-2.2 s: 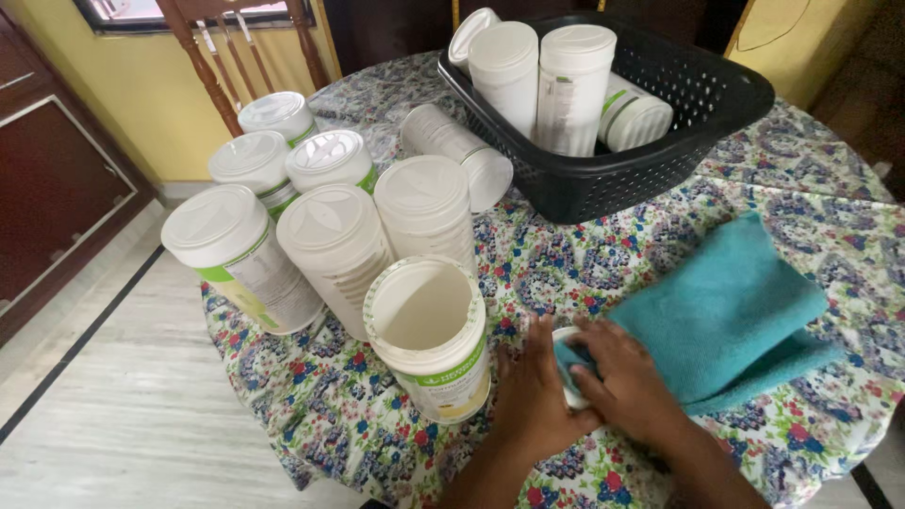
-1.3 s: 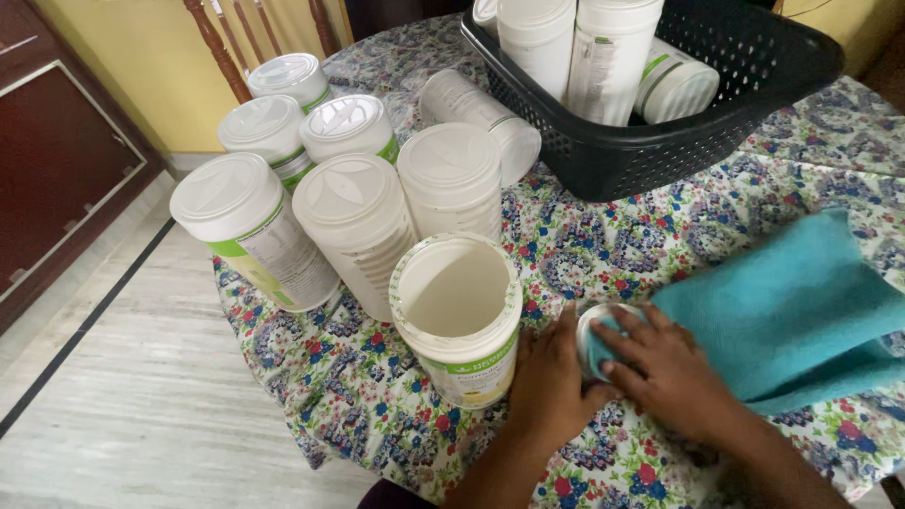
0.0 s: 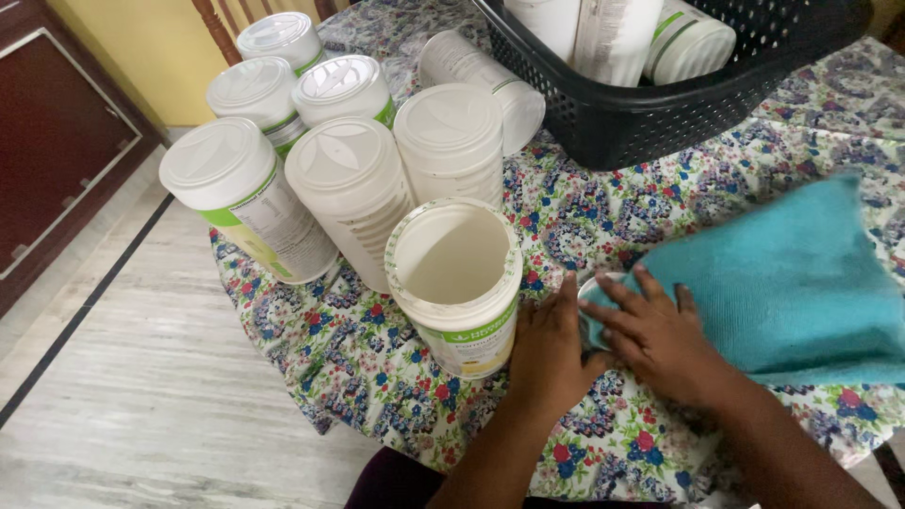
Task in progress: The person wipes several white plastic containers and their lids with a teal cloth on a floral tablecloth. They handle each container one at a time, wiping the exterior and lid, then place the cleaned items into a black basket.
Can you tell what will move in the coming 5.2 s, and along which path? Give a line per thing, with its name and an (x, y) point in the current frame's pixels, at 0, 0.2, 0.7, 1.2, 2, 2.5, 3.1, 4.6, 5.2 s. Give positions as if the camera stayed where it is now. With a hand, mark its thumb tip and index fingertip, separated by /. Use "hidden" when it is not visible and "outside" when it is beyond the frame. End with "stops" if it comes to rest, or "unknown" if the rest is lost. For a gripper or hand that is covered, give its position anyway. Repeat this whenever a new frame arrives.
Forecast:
teal cloth: (785, 290) (786, 266) (790, 292) (782, 303) (786, 300) (795, 303) (764, 293) (800, 267) (769, 269)
white round plastic lid: (594, 300) (613, 313) (601, 308) (596, 307) (589, 304) (612, 311) hidden (616, 315) (614, 322)
left hand: (617, 360)/(565, 275) (618, 360)/(563, 277) (621, 359)/(564, 274) (595, 353)/(563, 274) (599, 353)/(555, 279) (618, 360)/(562, 279) (597, 355)/(557, 275) (615, 360)/(567, 275) (613, 360)/(565, 278)
right hand: (612, 341)/(585, 304) (657, 350)/(626, 316) (630, 347)/(613, 307) (588, 320)/(582, 280) (593, 321)/(601, 280) (661, 351)/(643, 316) (594, 340)/(580, 304) (647, 286)/(652, 281) (585, 284)/(589, 272)

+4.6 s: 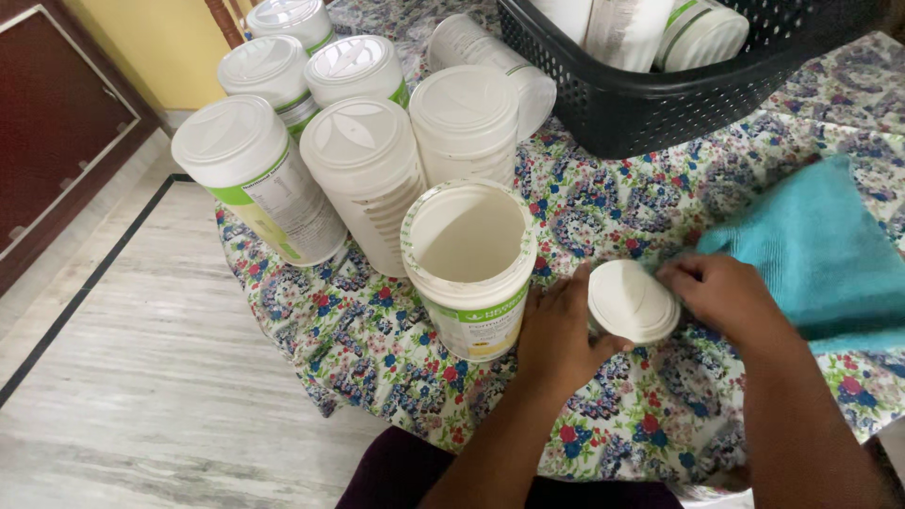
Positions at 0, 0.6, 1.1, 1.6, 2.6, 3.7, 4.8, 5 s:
teal cloth: (817, 254) (787, 256) (833, 277) (834, 266) (847, 287) (795, 334) (785, 281) (791, 290)
white round plastic lid: (632, 300) (628, 306) (632, 305) (637, 302) (633, 299) (609, 274) (637, 235) (637, 235)
left hand: (629, 344)/(583, 260) (627, 344)/(580, 262) (632, 353)/(587, 268) (626, 346)/(611, 297) (630, 343)/(608, 293) (569, 260)/(629, 270) (608, 353)/(558, 288) (554, 404)/(453, 348)
right hand: (661, 273)/(665, 269) (599, 270)/(603, 258) (671, 291)/(691, 295) (639, 260)/(645, 252) (653, 259)/(663, 259) (648, 366)/(621, 341) (650, 243)/(666, 215) (732, 216)/(742, 208)

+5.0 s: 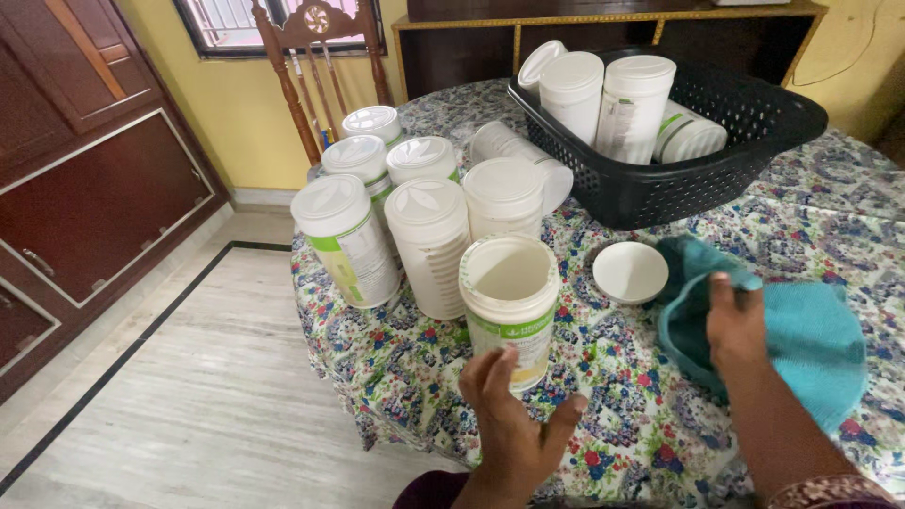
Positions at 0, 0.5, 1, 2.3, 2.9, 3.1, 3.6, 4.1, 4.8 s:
teal cloth: (778, 332) outside outside outside outside outside outside outside outside
white Herbalife container with green and yellow label: (511, 311) (513, 324) (513, 370) (521, 456) outside outside outside outside outside
left hand: (580, 395)/(504, 344) (545, 348)/(459, 288) (426, 381)/(504, 341) (407, 507)/(523, 459) outside/(535, 480) outside outside outside outside
right hand: (720, 270)/(730, 264) outside (716, 453)/(770, 427) outside outside outside outside outside outside

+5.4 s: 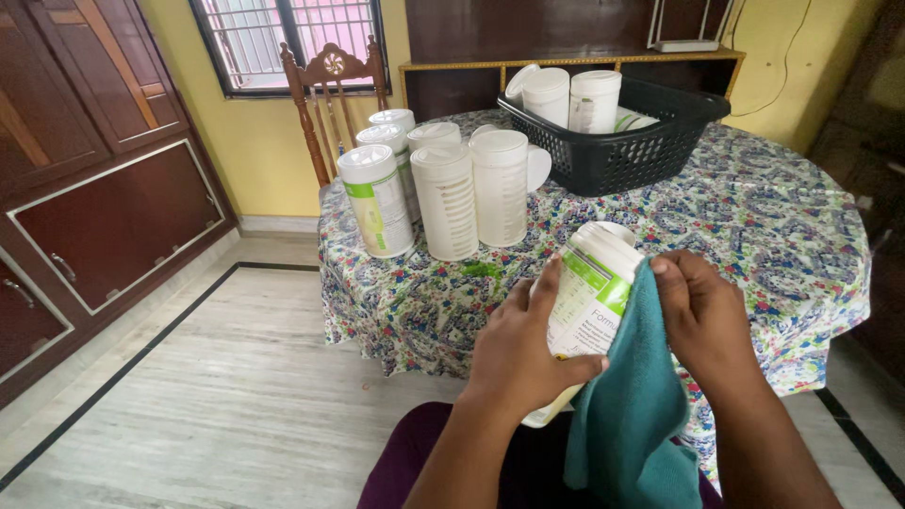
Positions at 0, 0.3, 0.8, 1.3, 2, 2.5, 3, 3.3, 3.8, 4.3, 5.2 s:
teal cloth: (633, 403) (651, 392) (654, 391) (655, 395) (662, 395) (662, 397) (662, 398) (694, 398) (648, 377) (668, 382) (633, 371)
white Herbalife container with green and yellow label: (583, 322) (592, 310) (581, 306) (591, 299) (590, 321) (592, 305) (589, 309) (613, 332) (583, 325) (586, 333) (590, 246)
left hand: (605, 375)/(551, 259) (527, 301)/(478, 249) (495, 301)/(487, 274) (526, 310)/(485, 272) (542, 350)/(499, 278) (542, 342)/(482, 263) (537, 341)/(482, 272) (491, 303)/(546, 304) (549, 319)/(534, 281) (558, 324)/(523, 271) (595, 272)/(554, 241)
right hand: (662, 265)/(651, 277) (718, 258)/(695, 277) (702, 271)/(674, 289) (727, 275)/(693, 295) (721, 271)/(686, 294) (733, 274)/(695, 298) (732, 283)/(693, 310) (774, 267)/(737, 314) (651, 266)/(623, 257) (660, 267)/(620, 263) (643, 236)/(607, 242)

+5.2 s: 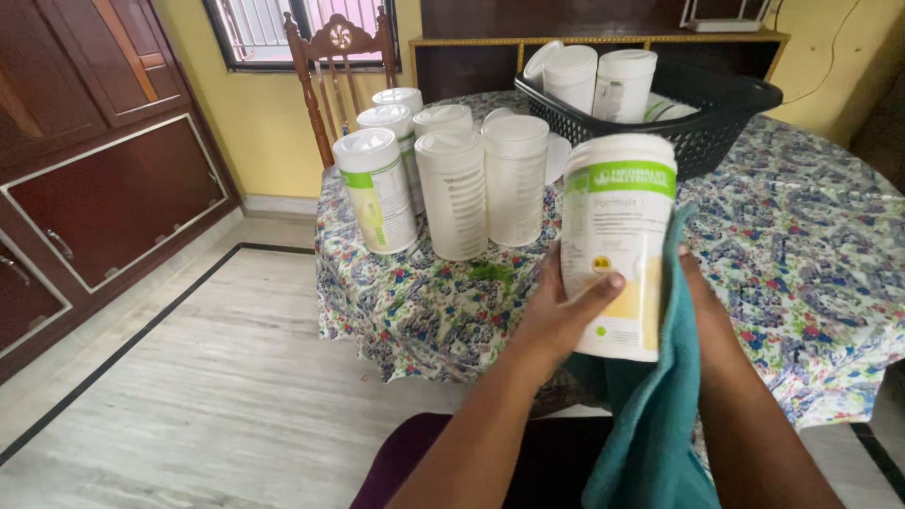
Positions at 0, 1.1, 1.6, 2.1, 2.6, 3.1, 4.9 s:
teal cloth: (658, 396) (602, 321) (607, 332) (618, 345) (668, 302) (651, 316) hidden
white Herbalife container with green and yellow label: (617, 250) (571, 246) (570, 246) (572, 263) (597, 292) (584, 303) (507, 232)
left hand: (621, 284)/(572, 239) (543, 242)/(514, 225) (578, 251)/(537, 207) (588, 247)/(537, 219) (553, 253)/(552, 228) (536, 253)/(549, 249) (527, 242)/(464, 205)
right hand: (681, 240)/(635, 242) (617, 254)/(616, 247) (628, 257)/(606, 259) (634, 272)/(606, 283) (671, 223)/(639, 227) (658, 256)/(644, 254) unknown

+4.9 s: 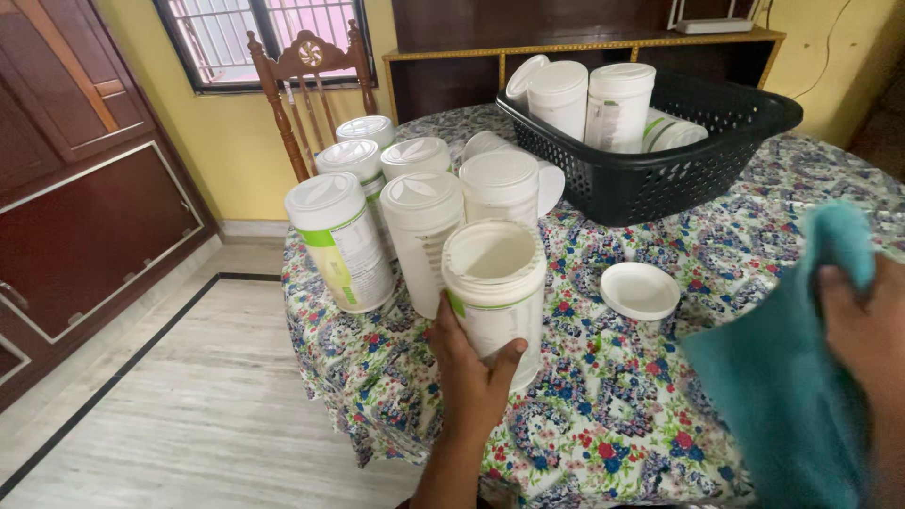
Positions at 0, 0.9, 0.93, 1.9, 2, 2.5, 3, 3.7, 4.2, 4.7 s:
teal cloth: hidden (791, 370) (798, 370) (785, 360) (786, 364) (768, 340) (802, 376) (771, 377) (723, 372) (723, 372)
white round plastic lid: (639, 290) (648, 278) (651, 278) (652, 306) (650, 298) (623, 275) (637, 283) (483, 208) (472, 236) (482, 241)
left hand: (521, 341)/(438, 295) (635, 307)/(626, 302) (630, 301)/(624, 300) (633, 317)/(635, 305) (614, 306)/(622, 297) (579, 293)/(623, 291) (606, 297)/(615, 275) (504, 248)/(502, 189) (484, 280)/(483, 234) (480, 284)/(492, 241)

